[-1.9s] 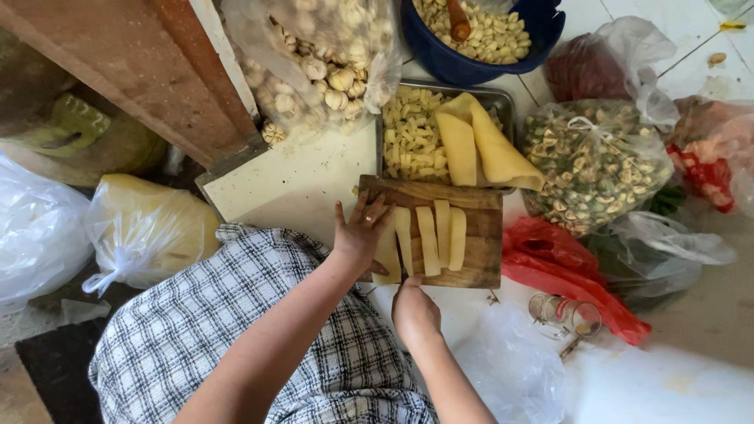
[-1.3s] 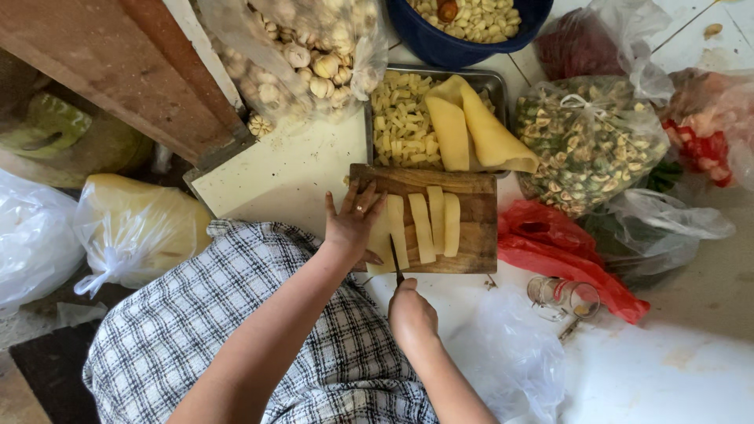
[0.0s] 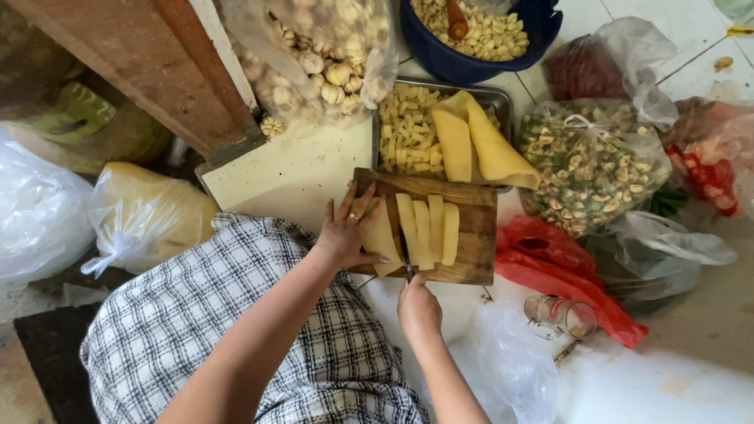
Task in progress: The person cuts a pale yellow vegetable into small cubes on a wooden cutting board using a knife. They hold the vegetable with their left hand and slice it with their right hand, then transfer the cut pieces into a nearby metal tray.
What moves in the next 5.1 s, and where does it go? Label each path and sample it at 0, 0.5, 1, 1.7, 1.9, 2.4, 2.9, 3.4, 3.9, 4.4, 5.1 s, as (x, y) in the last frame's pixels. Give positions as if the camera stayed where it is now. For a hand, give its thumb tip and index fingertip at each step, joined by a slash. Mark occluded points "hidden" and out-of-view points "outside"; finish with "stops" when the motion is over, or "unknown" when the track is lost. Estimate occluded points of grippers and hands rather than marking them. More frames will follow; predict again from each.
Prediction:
small dark-handled knife: (406, 258) (406, 268) (413, 259) (387, 260) (388, 259) (408, 240) (408, 226) (436, 244) (395, 252) stops
left hand: (383, 268)/(382, 198) (385, 267)/(382, 196) (386, 243)/(385, 199) (375, 242)/(365, 192) (375, 242)/(366, 193) (374, 236)/(366, 193) (379, 235)/(364, 189) (382, 243)/(350, 210) (382, 240)/(339, 215) stops
right hand: (405, 282)/(420, 284) (407, 297)/(419, 301) (411, 287)/(423, 289) (388, 292)/(400, 293) (389, 293)/(399, 294) (387, 265)/(396, 269) (395, 250)/(405, 250) (417, 270)/(425, 265) (389, 281)/(396, 283) (392, 282)/(400, 287) (395, 282)/(406, 282)

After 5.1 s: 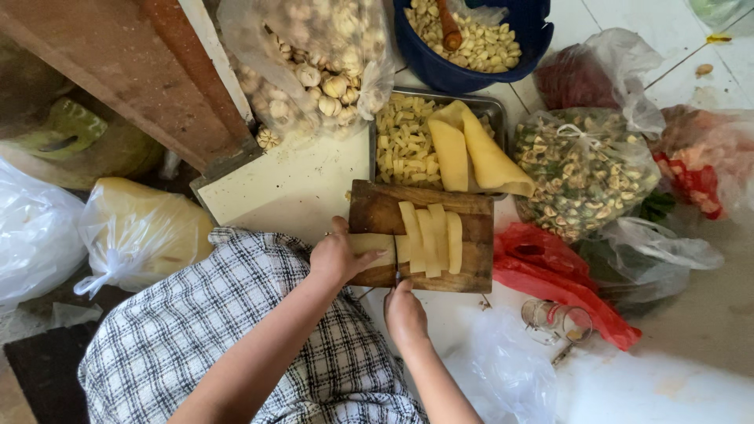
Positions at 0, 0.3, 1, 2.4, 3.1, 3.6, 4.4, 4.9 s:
small dark-handled knife: (396, 261) (398, 267) (403, 269) (386, 264) (394, 258) (380, 258) stops
left hand: (380, 256)/(337, 229) (368, 253)/(340, 219) (372, 253)/(342, 215) (375, 257)/(346, 219) (365, 252)/(350, 215) (369, 247)/(341, 221) (370, 250)/(345, 223) (370, 254)/(347, 225)
right hand: (393, 291)/(405, 290) (395, 295)/(405, 298) (399, 302)/(404, 305) (392, 298)/(399, 296) (390, 283)/(400, 285) (379, 287)/(387, 288) (379, 293)/(390, 291) (387, 300)/(397, 291)

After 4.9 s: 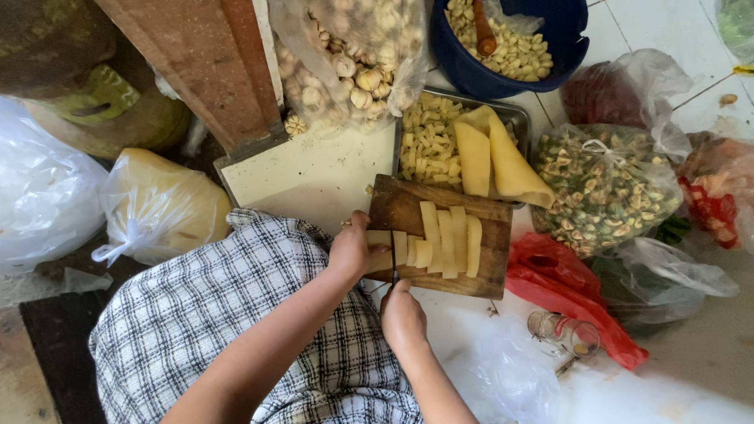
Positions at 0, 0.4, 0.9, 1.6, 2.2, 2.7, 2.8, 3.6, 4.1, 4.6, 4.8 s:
small dark-handled knife: (394, 258) (392, 258) (396, 267) (417, 244) (404, 256) (397, 258) (396, 257) (393, 258) (393, 259) (395, 261) (403, 260)
wide pale yellow vegetable slab: (379, 249) (379, 249) (378, 246) (393, 262) (388, 245) stops
left hand: (384, 250)/(363, 219) (385, 251)/(362, 222) (384, 243)/(367, 217) (402, 264)/(411, 238) (393, 241)/(392, 221) (382, 253)/(386, 236) (381, 254)/(385, 236) (382, 256)/(386, 236) (377, 262)/(383, 241) (379, 256)/(387, 235) (382, 243)/(388, 235)
right hand: (396, 297)/(406, 289) (398, 295)/(403, 292) (398, 302)/(408, 299) (417, 274)/(425, 274) (404, 286)/(413, 287) (397, 291)/(408, 292) (396, 291)/(407, 291) (397, 295)/(410, 290) (400, 298)/(407, 294) (403, 295)/(408, 293) (401, 290)/(410, 292)

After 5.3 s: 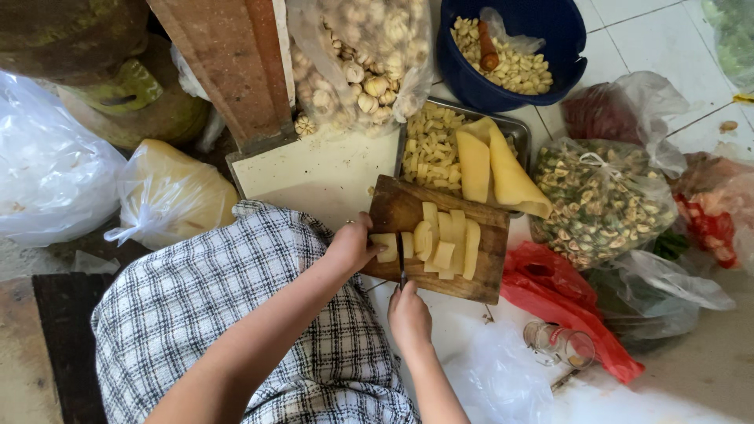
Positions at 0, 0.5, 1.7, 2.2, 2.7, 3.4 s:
left hand: (383, 250)/(368, 224) (397, 257)/(385, 230) (381, 247)/(371, 226) (381, 255)/(376, 227) (388, 260)/(382, 233) (382, 257)/(394, 231)
right hand: (397, 290)/(406, 291) (405, 280)/(414, 284) (398, 291)/(411, 289) (409, 294)/(419, 284) (420, 300)/(431, 281) (411, 292)/(421, 282)

